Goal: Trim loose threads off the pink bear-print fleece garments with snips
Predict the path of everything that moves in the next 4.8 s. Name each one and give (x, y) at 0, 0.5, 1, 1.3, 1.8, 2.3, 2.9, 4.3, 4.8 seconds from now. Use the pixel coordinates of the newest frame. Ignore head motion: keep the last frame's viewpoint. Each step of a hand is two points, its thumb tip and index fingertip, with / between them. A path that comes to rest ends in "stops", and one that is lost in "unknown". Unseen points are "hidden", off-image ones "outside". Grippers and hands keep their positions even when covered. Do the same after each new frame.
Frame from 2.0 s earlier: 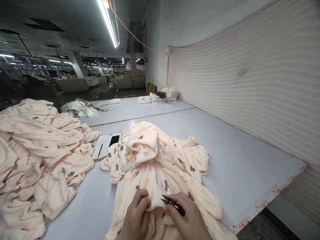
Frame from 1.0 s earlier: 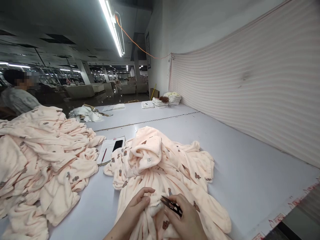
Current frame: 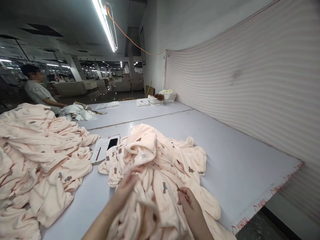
black thread snips: (180, 191) (189, 228) (165, 224) (162, 225) (155, 229) (154, 224) (153, 224) (176, 228) (157, 219)
pink bear-print fleece pants: (145, 213) (148, 220) (147, 228) (140, 230) (136, 228) (131, 229) (133, 230) (147, 233) (134, 225)
left hand: (143, 184)/(144, 178) (133, 196)/(129, 199) (151, 228)/(154, 222) (141, 216)/(141, 214) (136, 213)/(140, 195) (135, 201)/(139, 210) (140, 207)/(140, 218) (157, 219)/(158, 222) (143, 209)/(145, 209)
right hand: (178, 190)/(177, 192) (183, 228)/(182, 225) (156, 234)/(162, 224) (160, 228)/(158, 227) (149, 229)/(152, 223) (147, 221)/(149, 211) (151, 221)/(149, 215) (170, 224)/(170, 224) (152, 216)/(150, 211)

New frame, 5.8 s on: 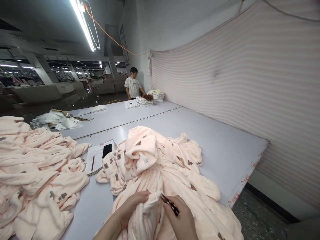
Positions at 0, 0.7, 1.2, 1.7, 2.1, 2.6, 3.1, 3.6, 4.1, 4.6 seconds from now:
black thread snips: (170, 205) (165, 215) (161, 222) (196, 211) (199, 220) (181, 221) (174, 211) (175, 197) (171, 207) (173, 205)
pink bear-print fleece pants: (147, 216) (146, 223) (143, 225) (155, 226) (161, 228) (159, 226) (156, 222) (148, 217) (148, 219) (151, 223)
left hand: (150, 198)/(152, 201) (151, 195)/(155, 193) (151, 195)/(153, 191) (161, 205)/(159, 206) (172, 211)/(175, 211) (166, 208)/(168, 213) (163, 209)/(167, 206) (153, 196)/(156, 197) (154, 196)/(157, 201) (157, 196)/(153, 202)
right hand: (165, 203)/(163, 200) (161, 215)/(159, 211) (156, 219)/(155, 212) (193, 213)/(190, 212) (195, 216)/(194, 218) (176, 217)/(175, 215) (169, 208)/(166, 206) (173, 195)/(173, 199) (167, 205)/(165, 199) (173, 203)/(170, 202)

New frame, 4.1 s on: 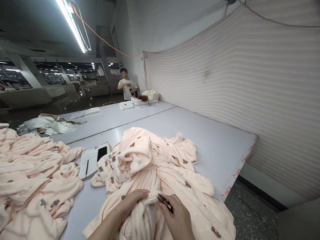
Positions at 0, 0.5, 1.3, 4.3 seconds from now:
black thread snips: (166, 203) (168, 201) (179, 187) outside
pink bear-print fleece pants: (143, 217) (146, 221) (150, 194) outside
left hand: (148, 195)/(152, 199) (151, 194)/(148, 200) (135, 204)/(143, 202) unknown
right hand: (162, 202)/(159, 197) (167, 200)/(164, 199) (179, 189)/(176, 185) outside

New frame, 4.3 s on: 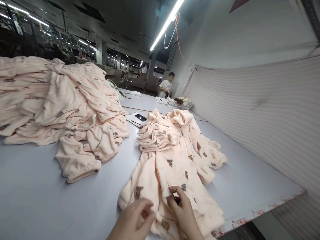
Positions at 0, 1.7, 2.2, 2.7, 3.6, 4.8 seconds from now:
black thread snips: (174, 197) (182, 177) (181, 200) (191, 179) (201, 191) (193, 184)
pink bear-print fleece pants: (162, 177) (169, 165) (173, 169) (177, 170) (176, 171) (178, 169)
right hand: (169, 196)/(168, 196) (179, 178)/(176, 176) (178, 201)/(178, 193) (189, 176)/(184, 172) (195, 188)/(192, 188) (191, 184)/(188, 178)

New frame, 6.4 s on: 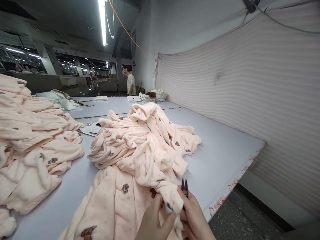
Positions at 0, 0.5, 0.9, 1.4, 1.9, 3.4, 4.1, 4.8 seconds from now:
black thread snips: (185, 190) (184, 207) (187, 200) (183, 198) (179, 201) (168, 207) (167, 201) (176, 197)
left hand: (173, 216)/(171, 206) (167, 208)/(168, 204) (167, 210)/(168, 203) (163, 192)/(172, 194) (165, 190)/(175, 191) (149, 217)/(152, 210) (156, 195)/(164, 195) (154, 209)/(158, 201)
right hand: (177, 185)/(176, 189) (189, 211)/(182, 202) (190, 207)/(184, 198) (181, 197)/(175, 187) (178, 202)/(173, 192) (172, 212)/(165, 207) (171, 204)/(165, 194) (181, 201)/(173, 199)

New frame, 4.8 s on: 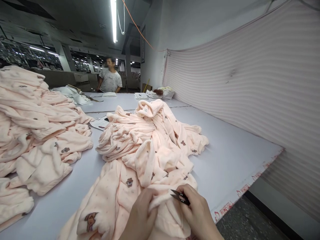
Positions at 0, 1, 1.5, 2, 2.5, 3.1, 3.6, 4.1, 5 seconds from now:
black thread snips: (181, 197) (182, 199) (174, 237) (186, 223) (187, 237) (187, 213) (181, 219) (180, 220) (160, 210)
pink bear-print fleece pants: (137, 180) (137, 182) (134, 187) (135, 186) (136, 186) (137, 185) (135, 187) (133, 188) (129, 183)
left hand: (158, 206)/(162, 199) (159, 203)/(161, 200) (159, 173)/(161, 170) outside/(162, 226) (156, 236)/(161, 226) (163, 220)/(170, 225) (161, 214)/(171, 222) (162, 204)/(174, 210) (141, 239)/(138, 221)
right hand: (186, 202)/(177, 199) (179, 198)/(174, 195) outside/(160, 215) (177, 219)/(171, 220) outside/(180, 225) (192, 218)/(186, 213) (175, 218)/(171, 211) (174, 223)/(170, 212) (151, 208)/(150, 200)

